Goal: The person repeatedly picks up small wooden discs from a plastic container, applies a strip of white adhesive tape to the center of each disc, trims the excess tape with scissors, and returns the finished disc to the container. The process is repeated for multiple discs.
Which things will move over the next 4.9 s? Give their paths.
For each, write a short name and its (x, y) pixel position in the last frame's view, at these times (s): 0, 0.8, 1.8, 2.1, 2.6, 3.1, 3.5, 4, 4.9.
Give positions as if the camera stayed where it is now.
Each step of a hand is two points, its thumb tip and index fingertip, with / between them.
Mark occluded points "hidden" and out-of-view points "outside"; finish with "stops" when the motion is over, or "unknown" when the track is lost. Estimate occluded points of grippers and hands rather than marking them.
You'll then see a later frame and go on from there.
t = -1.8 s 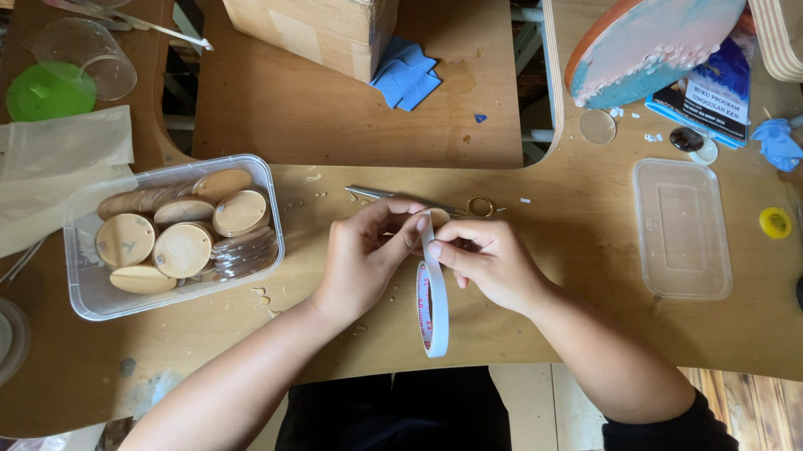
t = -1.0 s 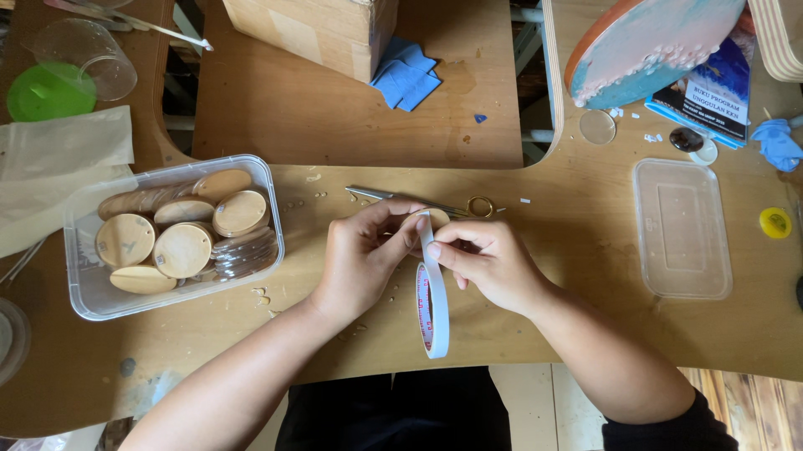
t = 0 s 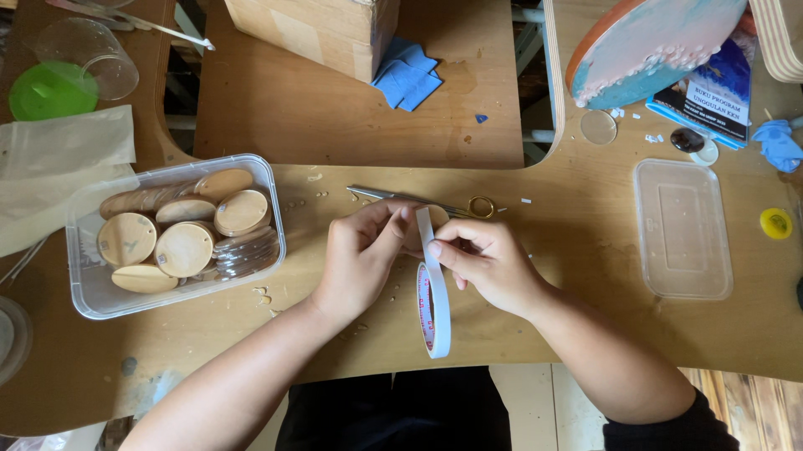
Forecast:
white adhesive tape roll: (434, 308) (426, 308) (413, 304) (414, 298) (426, 311) (446, 313) stops
left hand: (409, 212)/(429, 212) (417, 216)/(419, 213) (431, 228)/(428, 232) (432, 229)/(431, 226) (415, 212)/(416, 204) (412, 212)/(430, 200) (420, 220)/(431, 201) (421, 225)/(430, 200) (417, 232)/(428, 200)
right hand: (434, 246)/(427, 255) (426, 254)/(419, 254) (419, 262)/(422, 252) (412, 267)/(414, 254) (421, 266)/(420, 265) (425, 270)/(424, 274) (425, 273)/(425, 276) (422, 271)/(424, 275) (419, 269)/(420, 273)

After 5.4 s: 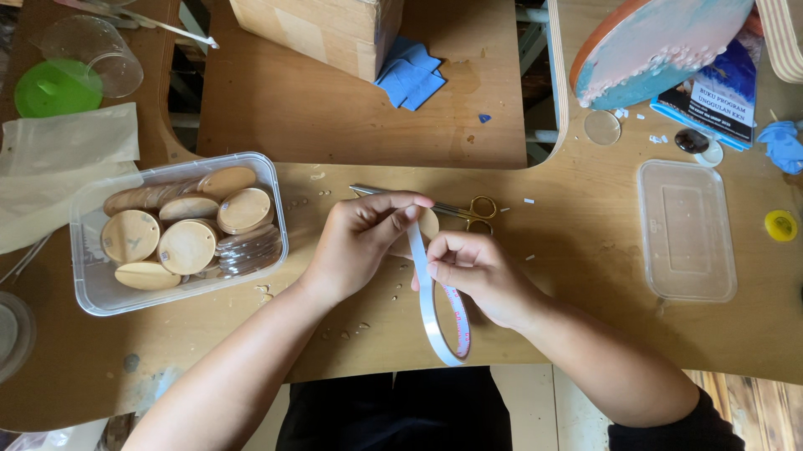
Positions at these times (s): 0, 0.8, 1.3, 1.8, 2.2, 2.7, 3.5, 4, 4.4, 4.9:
left hand: (413, 210)/(428, 201) (420, 219)/(432, 204) (425, 233)/(431, 203) (424, 239)/(431, 205) (421, 232)/(429, 203) (418, 236)/(435, 203) (424, 235)/(432, 199) (418, 220)/(435, 194) (420, 237)/(433, 198) (424, 227)/(446, 201)
right hand: (422, 272)/(425, 278) (424, 273)/(428, 280) (422, 273)/(425, 280) (424, 274)/(427, 280) (425, 272)/(427, 278) (424, 272)/(426, 278) (431, 266)/(429, 272) (436, 265)/(436, 270) (436, 265)/(434, 270) (434, 258)/(430, 261)

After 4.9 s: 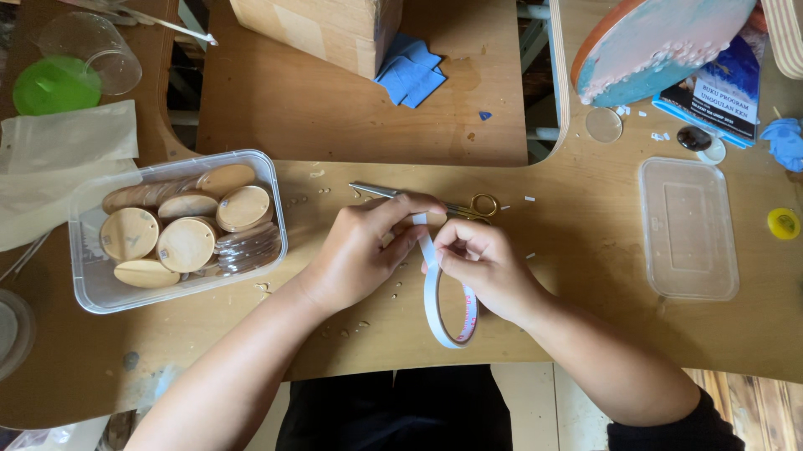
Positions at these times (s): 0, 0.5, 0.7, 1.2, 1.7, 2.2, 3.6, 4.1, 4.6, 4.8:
white adhesive tape roll: (450, 303) (443, 295) (438, 290) (440, 290) (442, 290) (444, 291) (381, 241) (388, 249) stops
small wooden disc: (423, 222) (425, 213) (423, 213) (428, 209) (424, 210) (419, 210) (373, 191) (394, 195) (388, 186) (391, 189)
steel scissors with gold handles: (444, 207) (444, 207) (444, 207) (444, 207) (444, 207) (444, 207) (434, 206) (448, 218) (540, 199) (526, 238)
left hand: (423, 226)/(444, 199) (415, 215)/(446, 193) (406, 217)/(441, 193) (410, 214)/(446, 195) (409, 219)/(434, 194) (408, 224)/(432, 188) (361, 204)/(369, 179) (383, 200)/(401, 187) (378, 193)/(393, 179) (379, 193)/(397, 180)
right hand: (432, 257)/(428, 260) (427, 248)/(421, 249) (427, 247)/(419, 245) (428, 242)/(424, 245) (427, 243)/(423, 243) (426, 246)/(421, 248) (489, 217)/(489, 215) (489, 244)/(501, 230) (581, 215)/(572, 215) (581, 259)/(571, 238)

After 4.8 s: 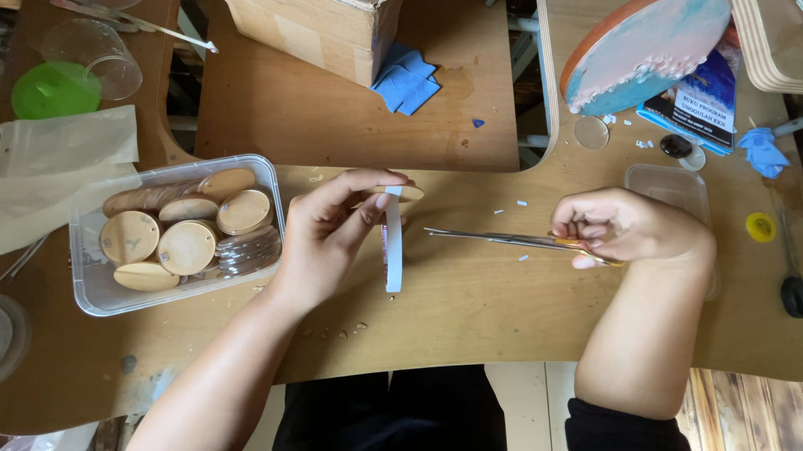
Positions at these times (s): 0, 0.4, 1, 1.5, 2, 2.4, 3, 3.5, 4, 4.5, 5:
white adhesive tape roll: (391, 251) (396, 256) (399, 264) (400, 265) (399, 268) (397, 269) (394, 270) (390, 269) (377, 257) (401, 281) (401, 281)
small wooden disc: (395, 193) (408, 205) (415, 215) (416, 214) (416, 215) (416, 213) (411, 207) (403, 197) (386, 190) (394, 194) (414, 200)
steel scissors with gold handles: (523, 241) (521, 234) (516, 234) (511, 233) (509, 232) (508, 232) (504, 227) (495, 226) (500, 219) (498, 225) (469, 210)
left hand: (384, 197)/(401, 185) (398, 207)/(416, 197) (406, 213)/(426, 208) (406, 213)/(426, 212) (407, 213)/(426, 212) (407, 211)/(427, 210) (402, 208)/(420, 199) (395, 203)/(408, 185) (381, 193)/(388, 174) (388, 196)/(393, 177) (406, 207)/(406, 179)
right hand: (575, 262)/(565, 242) (570, 259)/(573, 243) (569, 249)/(572, 240) (568, 239)/(573, 241) (563, 241)/(575, 243) (567, 239)/(578, 242) (560, 237)/(575, 240) (546, 233)/(568, 239) (544, 231)/(566, 233) (534, 234)/(549, 244) (504, 236)/(515, 230)

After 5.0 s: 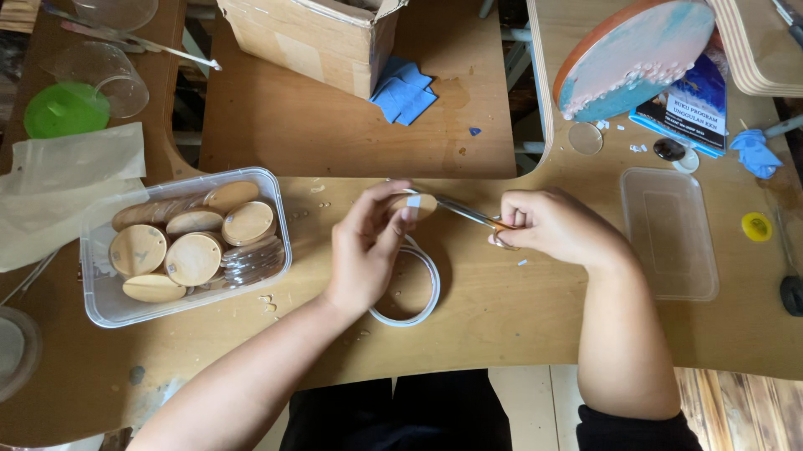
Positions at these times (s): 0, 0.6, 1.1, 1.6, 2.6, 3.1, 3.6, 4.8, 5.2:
small wooden disc: (413, 205) (427, 215) (418, 208) (427, 217) (436, 226) (438, 232) (440, 235) (440, 220) (438, 216)
steel scissors with gold handles: (467, 214) (456, 219) (450, 222) (454, 224) (441, 214) stops
left hand: (405, 213)/(405, 185) (407, 208)/(426, 189) (397, 199)/(417, 181) (409, 207)/(421, 187) (418, 216)/(427, 211) (430, 219)/(436, 214) (444, 246)/(437, 217) (412, 223)/(432, 197) (412, 221)/(430, 194)
right hand: (502, 239)/(513, 233) (492, 243)/(493, 239) (478, 248)/(491, 242) (487, 239)/(487, 233) (428, 238)/(443, 216) (435, 222)/(450, 221) (446, 213)/(455, 228) (464, 204)/(452, 206) (461, 219)/(449, 207)

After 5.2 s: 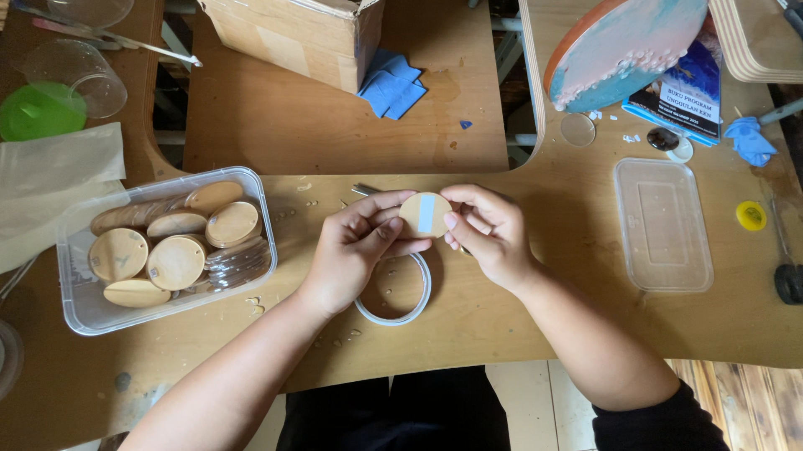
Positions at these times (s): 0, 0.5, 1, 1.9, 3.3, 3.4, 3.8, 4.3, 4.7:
small wooden disc: (425, 214) (427, 215) (351, 194) (185, 249) (222, 203) (218, 199) (232, 221) hidden hidden
left hand: (399, 220)/(417, 192) (403, 218)/(418, 189) (335, 199)/(331, 177) (223, 235)/(222, 240) (205, 208)/(218, 193) (193, 202)/(203, 191) (227, 227)/(238, 216) (212, 223)/(247, 200) (224, 232)/(247, 220)
right hand: (449, 217)/(437, 205) (451, 212)/(438, 201) (460, 200)/(451, 190) (460, 204)/(448, 197) (465, 199)/(453, 196) stops

